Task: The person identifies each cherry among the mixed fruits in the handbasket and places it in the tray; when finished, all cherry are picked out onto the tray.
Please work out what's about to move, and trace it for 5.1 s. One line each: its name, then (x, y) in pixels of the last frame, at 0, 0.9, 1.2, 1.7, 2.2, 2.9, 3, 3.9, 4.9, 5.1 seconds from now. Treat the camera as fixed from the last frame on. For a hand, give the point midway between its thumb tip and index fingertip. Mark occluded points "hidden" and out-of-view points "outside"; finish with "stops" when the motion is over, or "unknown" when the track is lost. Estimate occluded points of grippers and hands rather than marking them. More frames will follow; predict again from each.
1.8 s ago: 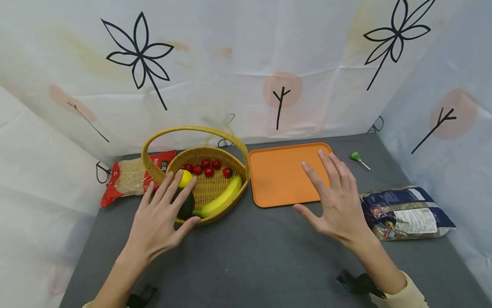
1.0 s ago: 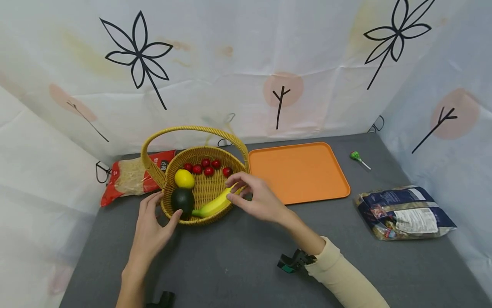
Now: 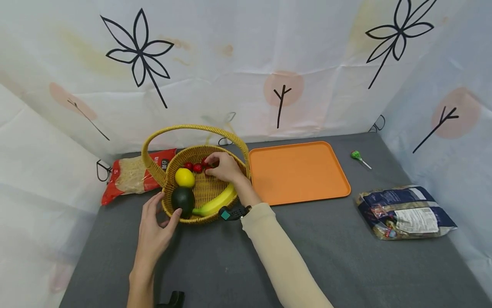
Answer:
red cherry: (208, 172) (201, 178) (200, 182) (198, 189) (197, 191) (199, 183) (202, 185) (274, 165) (261, 160) (261, 160)
right hand: (203, 168) (200, 179) (197, 183) (196, 187) (194, 193) (197, 185) (199, 186) (270, 167) (259, 160) (259, 161)

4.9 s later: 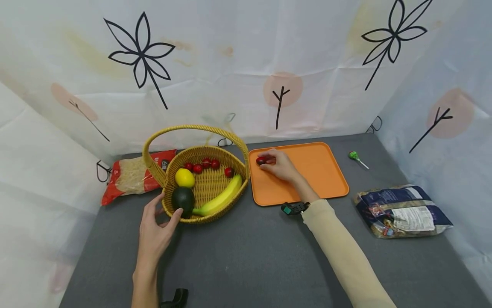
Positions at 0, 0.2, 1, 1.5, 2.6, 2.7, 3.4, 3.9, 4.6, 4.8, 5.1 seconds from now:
red cherry: (229, 172) (229, 172) (229, 172) (229, 172) (211, 176) (211, 176) (206, 181) (201, 179) (229, 185) (251, 175) (274, 157)
right hand: (258, 161) (258, 162) (261, 159) (237, 184) (205, 178) (205, 178) (202, 183) (195, 182) (224, 190) (245, 182) (269, 161)

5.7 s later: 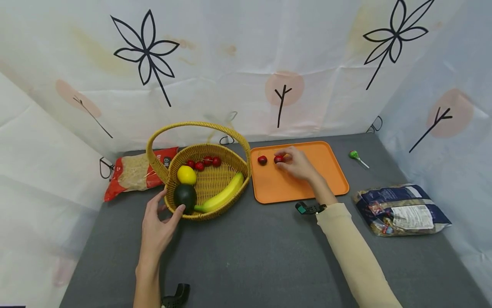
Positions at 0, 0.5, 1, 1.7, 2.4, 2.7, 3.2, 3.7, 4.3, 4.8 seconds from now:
right hand: (275, 160) (277, 157) (279, 154) (270, 160) (209, 172) (201, 166) (204, 166) (209, 166) (208, 169) (200, 165)

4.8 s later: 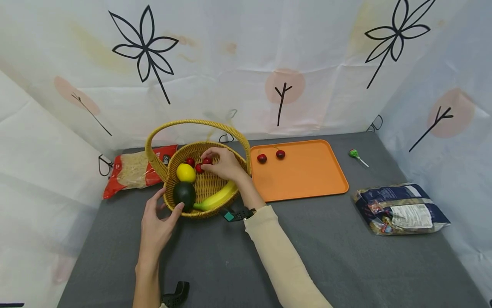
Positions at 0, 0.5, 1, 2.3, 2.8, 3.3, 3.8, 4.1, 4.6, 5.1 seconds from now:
red cherry: (207, 162) (209, 167) (265, 158) (295, 155) stops
right hand: (200, 163) (203, 170) (263, 161) (294, 154) (296, 147) (269, 159) (219, 182) (199, 170) (195, 166) (196, 167)

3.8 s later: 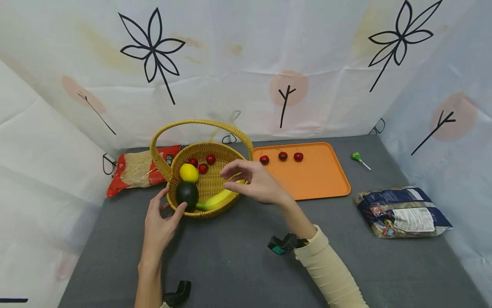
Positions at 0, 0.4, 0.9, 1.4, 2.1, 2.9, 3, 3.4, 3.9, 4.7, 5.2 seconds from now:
red cherry: (203, 169) (203, 169) (203, 169) (202, 169) (201, 176) (207, 174) (212, 175) (248, 180) (272, 175) (267, 181) (266, 181)
right hand: (223, 182) (203, 170) (198, 166) (200, 167) (199, 176) (204, 176) (209, 177) (244, 183) (268, 178) (264, 182) (263, 179)

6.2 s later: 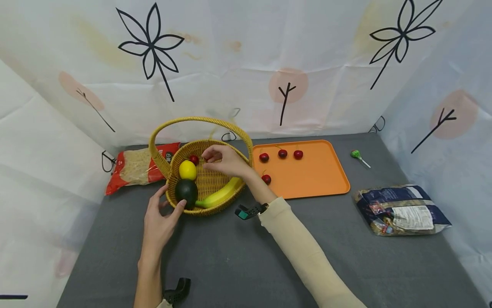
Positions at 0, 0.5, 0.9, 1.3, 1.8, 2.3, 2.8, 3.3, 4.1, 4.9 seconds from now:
red cherry: (208, 156) (208, 156) (205, 161) (204, 161) (201, 166) (201, 167) (208, 168) (246, 182) (286, 174) (286, 174)
right hand: (201, 163) (200, 159) (201, 162) (200, 163) (198, 167) (196, 169) (202, 172) (244, 185) (283, 176) (285, 172)

